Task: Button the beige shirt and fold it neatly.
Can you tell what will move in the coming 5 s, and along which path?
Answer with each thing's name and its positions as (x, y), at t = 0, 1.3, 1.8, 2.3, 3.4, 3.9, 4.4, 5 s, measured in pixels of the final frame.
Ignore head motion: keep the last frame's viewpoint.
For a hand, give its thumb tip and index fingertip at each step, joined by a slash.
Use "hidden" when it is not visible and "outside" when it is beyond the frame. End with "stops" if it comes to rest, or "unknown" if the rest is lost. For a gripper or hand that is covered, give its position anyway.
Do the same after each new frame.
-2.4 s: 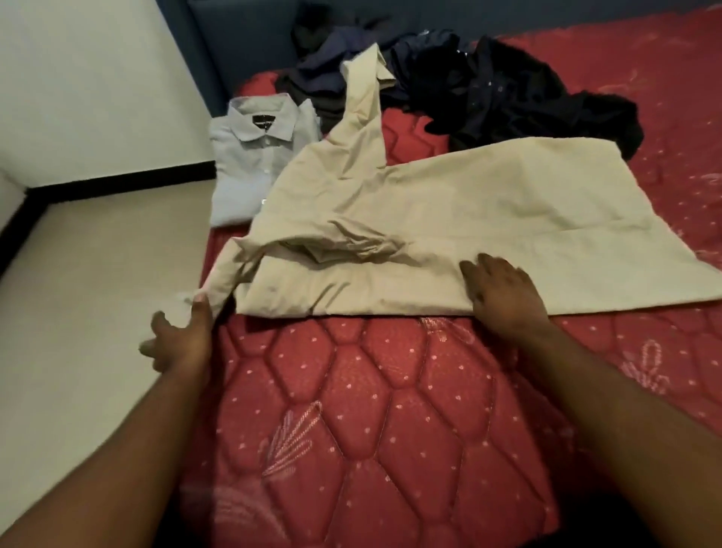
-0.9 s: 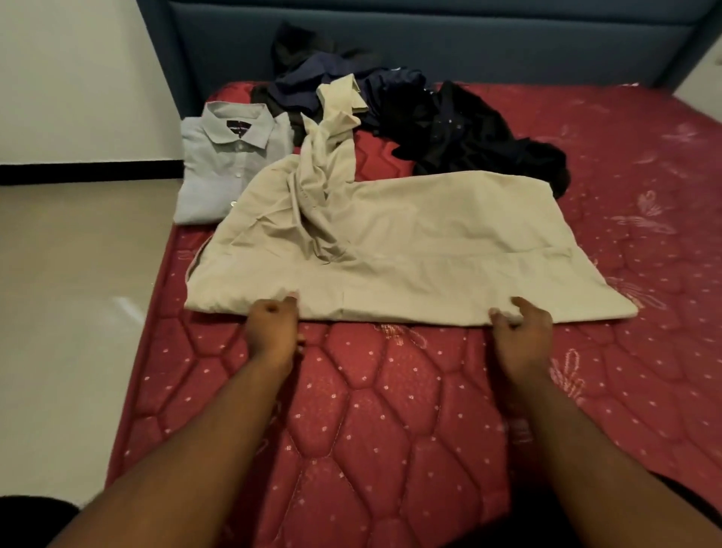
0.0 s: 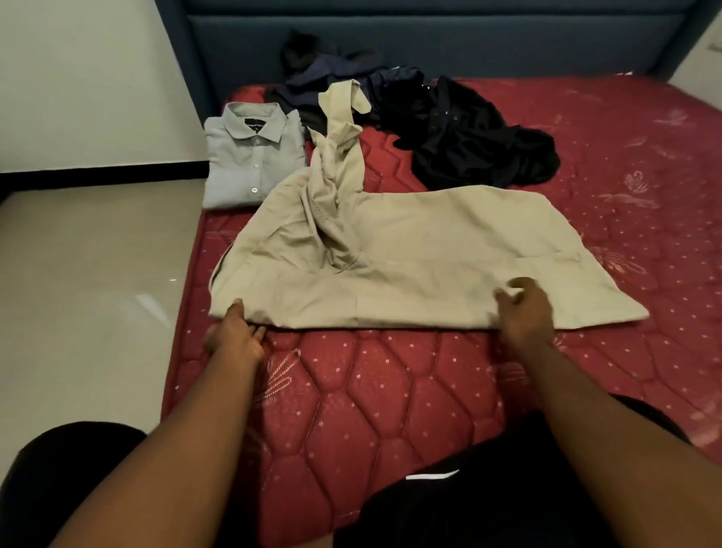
beige long-sleeved shirt: (412, 258) (397, 256) (405, 248) (409, 251) (395, 243) (388, 257) (383, 263) (378, 256)
left hand: (245, 297)/(244, 299) (425, 312)/(426, 283) (478, 316)/(468, 279) (475, 327)/(464, 282) (301, 299)/(298, 278) (303, 296)/(300, 276) (307, 263)/(303, 263) (307, 263)/(301, 259)
right hand: (497, 292)/(507, 286) (453, 280)/(451, 261) (509, 291)/(513, 258) (484, 300)/(488, 267) (308, 217)/(313, 204) (411, 237)/(415, 225) (358, 178)/(355, 157) (495, 162)/(490, 177)

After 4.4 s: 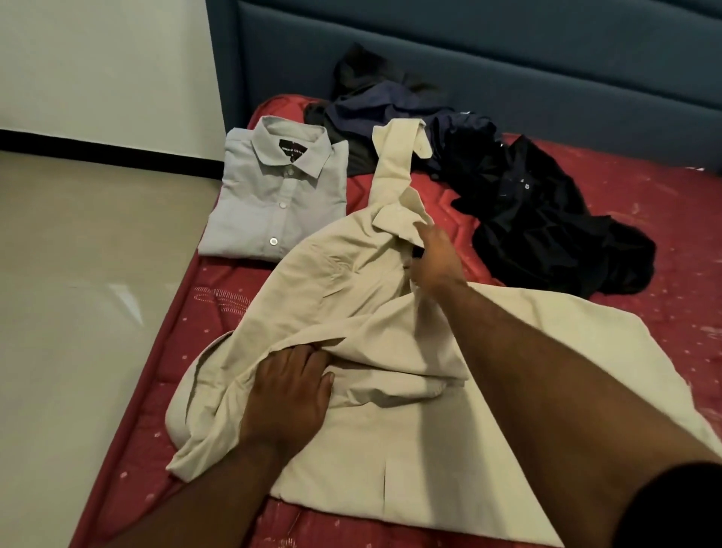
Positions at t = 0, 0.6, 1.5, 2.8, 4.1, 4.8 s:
beige long-sleeved shirt: (434, 390) (435, 389) (453, 392) (480, 409) (479, 396) (465, 390)
left hand: (328, 372)/(321, 365) (330, 377)/(320, 361) (307, 339)/(311, 335) (404, 520)/(466, 468) (414, 411)/(434, 394) (422, 375)/(431, 366)
right hand: (414, 253)/(414, 223) (640, 298)/(611, 306) (623, 314)/(608, 306) outside (446, 489)/(452, 438) (491, 443)/(481, 406)

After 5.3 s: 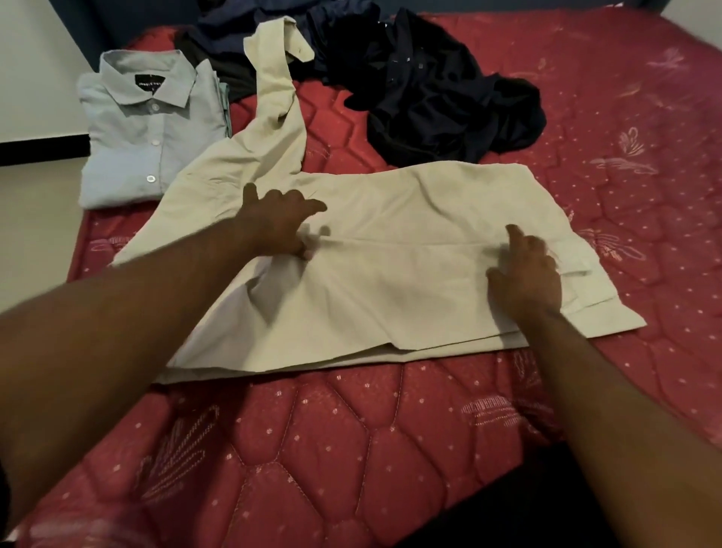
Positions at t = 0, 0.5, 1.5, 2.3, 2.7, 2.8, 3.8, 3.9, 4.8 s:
beige long-sleeved shirt: (361, 260) (334, 267) (298, 264) (345, 242) (352, 260) (367, 251) (326, 275) (328, 274) (341, 263)
left hand: (310, 250)/(318, 210) (106, 361)/(140, 322) (209, 345)/(222, 308) (378, 298)/(373, 261) (341, 298)/(319, 254) (382, 307)/(362, 259) (231, 390)/(260, 349) (275, 356)/(295, 315) (275, 381)/(295, 346)
right hand: (500, 267)/(511, 236) (394, 320)/(403, 270) (223, 360)/(247, 286) (480, 291)/(497, 241) (502, 288)/(515, 249) (465, 289)/(483, 247) (341, 371)/(319, 325) (345, 369)/(324, 322) (503, 356)/(487, 315)

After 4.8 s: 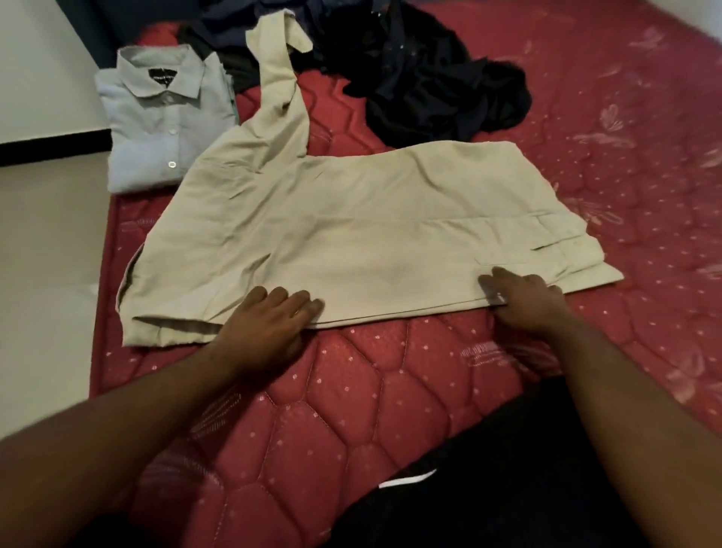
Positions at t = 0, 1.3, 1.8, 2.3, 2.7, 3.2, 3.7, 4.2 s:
beige long-sleeved shirt: (350, 232) (369, 235) (364, 238) (366, 239) (371, 238) (360, 277) (357, 273) (370, 264)
left hand: (297, 334)/(313, 306) (389, 320)/(385, 284) (332, 340)/(360, 297) (253, 329)/(245, 329) (242, 301)/(237, 302) (235, 372)/(217, 383) (297, 256)/(289, 228) (391, 212)/(379, 182)
right hand: (496, 308)/(481, 275) (560, 282)/(554, 284) (538, 290)/(528, 294) (458, 288)/(458, 298) (461, 290)/(466, 298) (499, 329)/(484, 331) (413, 265)/(415, 242) (521, 182)/(540, 161)

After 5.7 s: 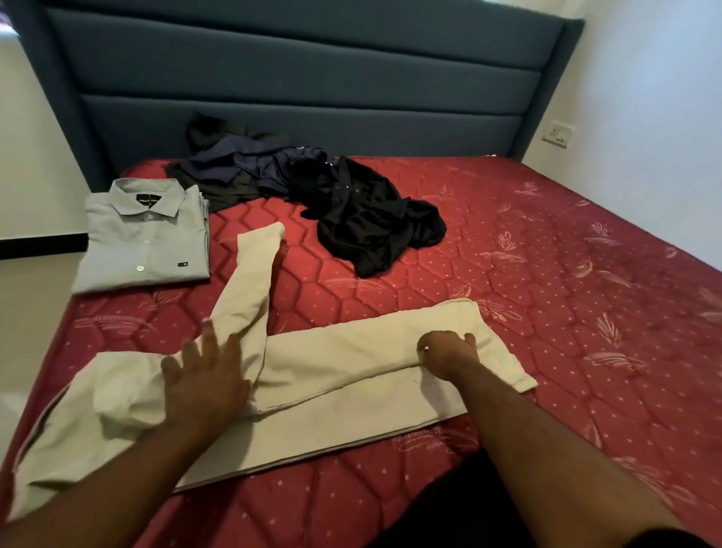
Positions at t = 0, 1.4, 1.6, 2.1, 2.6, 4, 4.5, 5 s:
beige long-sleeved shirt: (293, 395) (363, 378) (360, 372) (310, 360) (314, 366) (284, 402) (263, 391) (280, 421)
left hand: (248, 379)/(235, 341) (444, 306)/(439, 305) (441, 295)/(438, 291) (464, 340)/(463, 322) (479, 375)/(477, 339) (117, 373)/(94, 358) (218, 424)/(217, 366) (152, 438)/(174, 415)
right hand: (429, 349)/(421, 348) (489, 312)/(509, 306) (491, 304)/(508, 296) (480, 317)/(478, 303) (503, 298)/(499, 288) (252, 339)/(236, 302) (309, 280)/(301, 275) (408, 394)/(406, 383)

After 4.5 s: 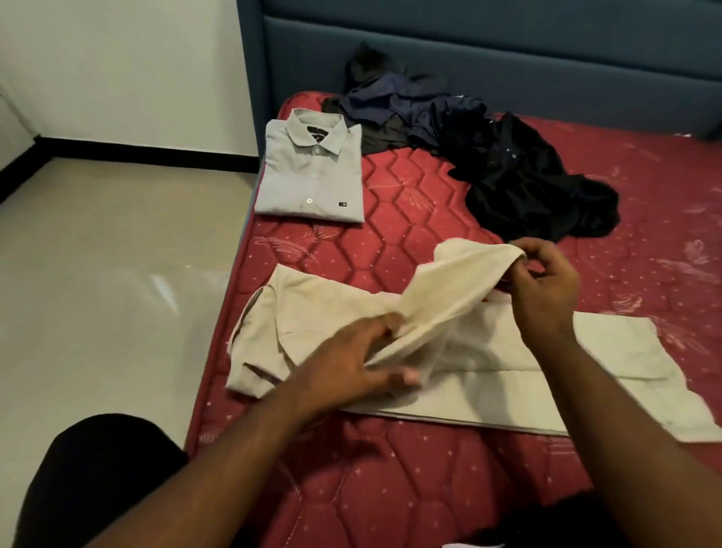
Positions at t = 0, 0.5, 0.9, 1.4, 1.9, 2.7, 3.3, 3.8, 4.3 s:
beige long-sleeved shirt: (451, 356) (469, 391) (452, 372) (457, 373) (443, 365) (435, 350) (467, 344) stops
left hand: (417, 376)/(406, 319) (339, 365)/(355, 350) (310, 285)/(312, 282) (415, 377)/(392, 369) (387, 327)/(391, 308) (543, 400)/(540, 351) (584, 376)/(586, 368) (617, 350)/(595, 360) (612, 347)/(611, 348)
right hand: (512, 255)/(511, 249) (639, 414)/(641, 402) (582, 374)/(595, 391) (577, 345)/(602, 361) (619, 351)/(629, 319) (661, 342)/(670, 320) (637, 344)/(645, 340) (683, 319)/(670, 332) (641, 378)/(654, 355)

